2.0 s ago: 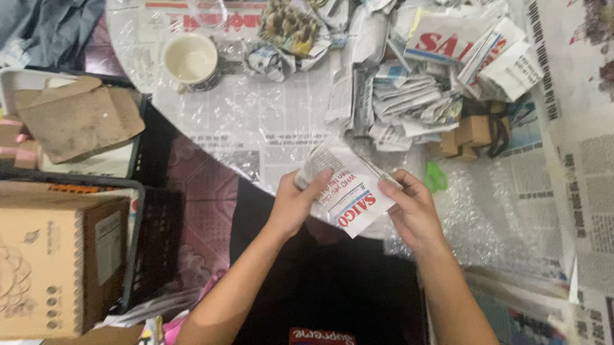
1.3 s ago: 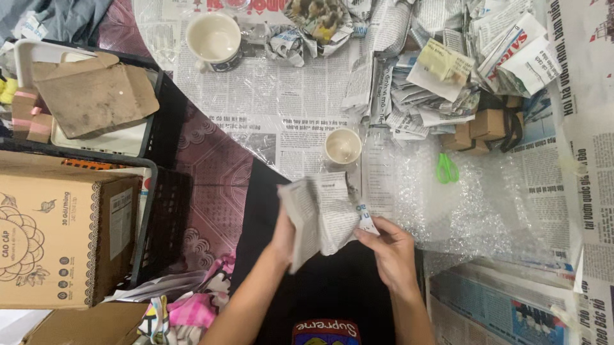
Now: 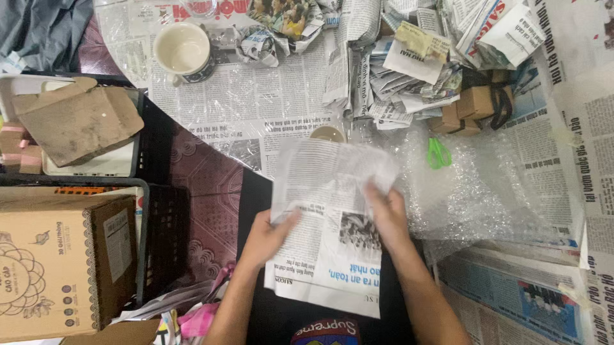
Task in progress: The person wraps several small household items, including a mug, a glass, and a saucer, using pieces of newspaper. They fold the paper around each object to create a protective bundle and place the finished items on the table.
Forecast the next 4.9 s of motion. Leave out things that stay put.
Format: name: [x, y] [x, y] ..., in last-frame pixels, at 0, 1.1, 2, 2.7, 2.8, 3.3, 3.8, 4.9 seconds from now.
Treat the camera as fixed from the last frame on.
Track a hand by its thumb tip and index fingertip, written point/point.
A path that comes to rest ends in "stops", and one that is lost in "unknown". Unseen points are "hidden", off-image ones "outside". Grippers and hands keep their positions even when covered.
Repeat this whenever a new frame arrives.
newspaper sheet with red SAIGON masthead: [328, 226] [301, 154] [308, 146] [315, 140] [313, 140] [318, 138] [317, 135] [317, 147]
small ribbed cream cup: [327, 136] [362, 150] [319, 193] [319, 185] [319, 184] [318, 178] [317, 177] [313, 183]
left hand: [298, 214]/[303, 217] [269, 155]/[271, 163] [284, 200]/[287, 197] [302, 225]/[303, 187] [305, 218]/[305, 186] [313, 202]/[311, 190] [313, 203]/[310, 191] [303, 180]/[306, 158]
right hand: [367, 185]/[360, 176] [345, 178]/[381, 133] [318, 215]/[314, 175] [318, 208]/[318, 166] [318, 207]/[321, 165] [320, 204]/[323, 157] [321, 202]/[322, 160] [318, 207]/[316, 168]

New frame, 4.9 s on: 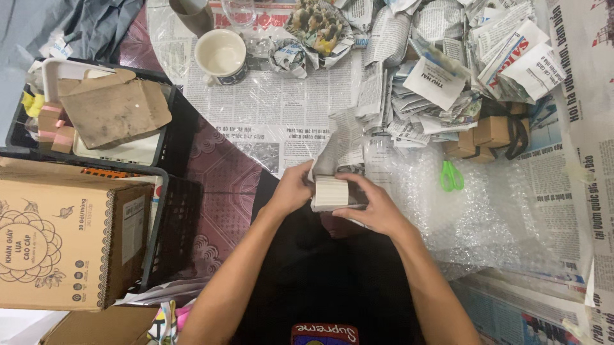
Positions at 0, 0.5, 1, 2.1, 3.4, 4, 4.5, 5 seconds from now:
newspaper sheet with red SAIGON masthead: [341, 158] [338, 168] [338, 161] [337, 172] [347, 169] [348, 169] [348, 155] [328, 157]
small ribbed cream cup: [331, 193] [329, 185] [329, 178] hidden hidden hidden hidden hidden
left hand: [323, 188]/[328, 168] [325, 183]/[330, 164] [323, 182]/[328, 149] [330, 194]/[333, 161] [334, 177]/[333, 171] [335, 170]/[332, 165] [340, 164]/[326, 161] [327, 165]/[307, 165]
right hand: [335, 216]/[338, 178] [335, 205]/[343, 174] [335, 196]/[343, 168] [337, 185]/[346, 163] [355, 177]/[358, 169] [340, 186]/[348, 172] [363, 191]/[382, 179] [333, 170]/[326, 166]

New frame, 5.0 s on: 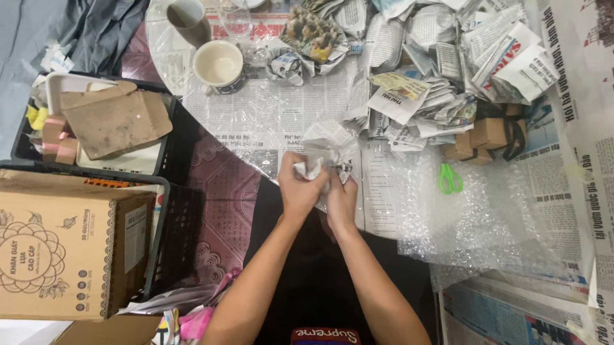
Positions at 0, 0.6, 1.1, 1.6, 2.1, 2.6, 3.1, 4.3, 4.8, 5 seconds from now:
newspaper sheet with red SAIGON masthead: [326, 158] [325, 155] [327, 159] [325, 162] [326, 171] [346, 217] [349, 224] [360, 238] [361, 231] [362, 215]
left hand: [325, 166]/[306, 167] [333, 154]/[315, 153] [324, 180]/[317, 150] [326, 177]/[320, 150] [342, 197]/[320, 156] [339, 250]/[344, 194] [345, 245]/[341, 197] [366, 277]/[366, 214] [368, 249]/[367, 199] [368, 234]/[371, 183]
right hand: [332, 171]/[325, 167] [324, 190]/[336, 167] [339, 182]/[339, 170] [345, 167]/[340, 161] [347, 178]/[343, 163] [359, 224]/[352, 193] [362, 223]/[359, 208] [380, 217]/[363, 208] [379, 212]/[360, 196] [361, 212]/[356, 188]

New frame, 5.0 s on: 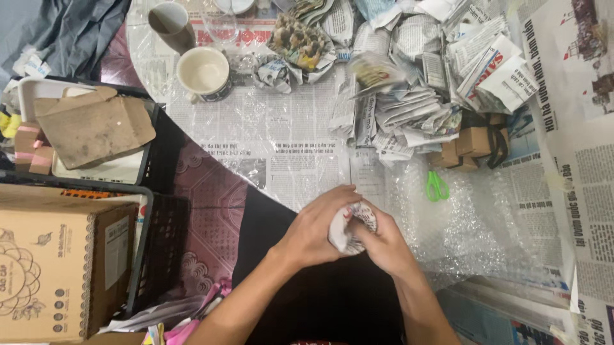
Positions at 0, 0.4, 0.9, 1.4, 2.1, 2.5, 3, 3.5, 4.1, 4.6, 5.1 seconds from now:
newspaper sheet with red SAIGON masthead: [351, 228] [343, 211] [326, 170] [338, 182] [327, 188] [335, 174] [331, 168] [339, 77] outside outside outside
left hand: [358, 247]/[359, 197] [355, 227]/[356, 175] [344, 186]/[323, 140] [347, 199]/[338, 152] [327, 204]/[346, 170] [299, 159]/[329, 156] [311, 149]/[335, 150] [320, 58]/[339, 61] [310, 117]/[314, 119] [310, 150]/[309, 147] [305, 150]/[305, 149]
right hand: [350, 224]/[344, 200] [351, 203]/[348, 189] [340, 161]/[334, 149] [343, 173]/[338, 176] [318, 193]/[337, 195] [351, 155]/[346, 180] [354, 154]/[341, 170] [323, 85]/[348, 24] outside outside outside

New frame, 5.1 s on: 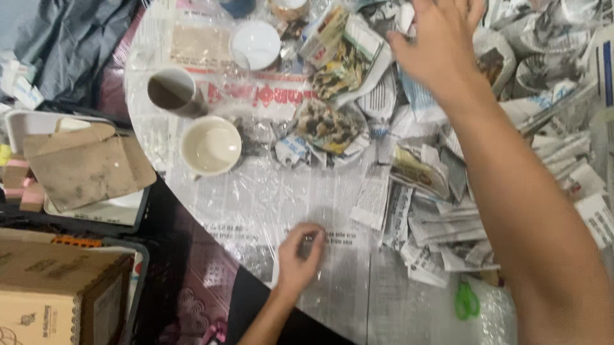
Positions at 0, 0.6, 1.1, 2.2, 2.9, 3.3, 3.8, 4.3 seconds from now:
tall brown and white cup: [178, 93] [174, 88] [118, 109] [320, 335] [309, 327] [344, 328] [357, 316] [363, 314]
folded newspaper piece with yellowish photo: [420, 171] [420, 171] [387, 199] [394, 271] [366, 291] [369, 281] [378, 286] [366, 296]
left hand: [320, 235]/[321, 232] [193, 115]/[169, 93] [146, 146]/[130, 150] outside/[324, 308] outside/[310, 302] outside/[327, 293] [369, 336]/[342, 291] outside/[355, 304]
right hand: [392, 54]/[403, 18] [368, 253]/[383, 233] [378, 249]/[391, 227] [400, 329]/[404, 305] [389, 300]/[409, 281] [379, 301]/[395, 287] [388, 320]/[395, 301] [407, 321]/[383, 298]

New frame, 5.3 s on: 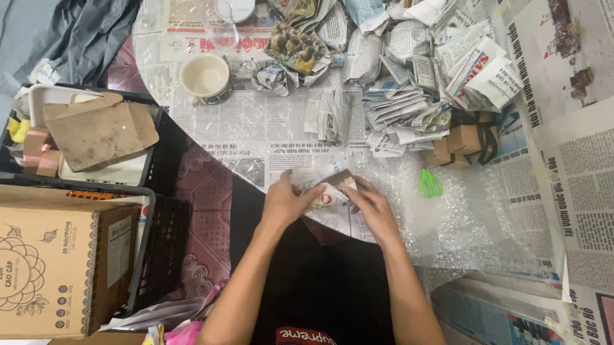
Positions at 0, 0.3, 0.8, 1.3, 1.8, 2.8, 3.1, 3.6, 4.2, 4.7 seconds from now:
tall brown and white cup: [337, 184] [337, 185] [338, 178] [342, 183] [342, 182] [341, 189] [340, 188] [343, 185] [348, 182] [351, 184]
folded newspaper piece with yellowish photo: [328, 194] [326, 196] [325, 191] [332, 194] [333, 195] [347, 208] [345, 205] [347, 203] [356, 196] [356, 201]
left hand: [324, 191]/[294, 178] [327, 193]/[304, 182] [323, 189]/[314, 184] [322, 195]/[319, 186] [320, 216]/[320, 190] [326, 239]/[335, 230] [330, 233]/[339, 224] [341, 222]/[340, 215] [348, 220]/[356, 215] [352, 223]/[339, 186]
right hand: [351, 192]/[345, 194] [353, 192]/[347, 188] [351, 189]/[346, 193] [342, 190]/[342, 185] [343, 178]/[346, 171] [347, 176]/[345, 170] [346, 174]/[344, 170] [355, 170]/[354, 166] [365, 167]/[360, 168] [369, 171]/[364, 170]

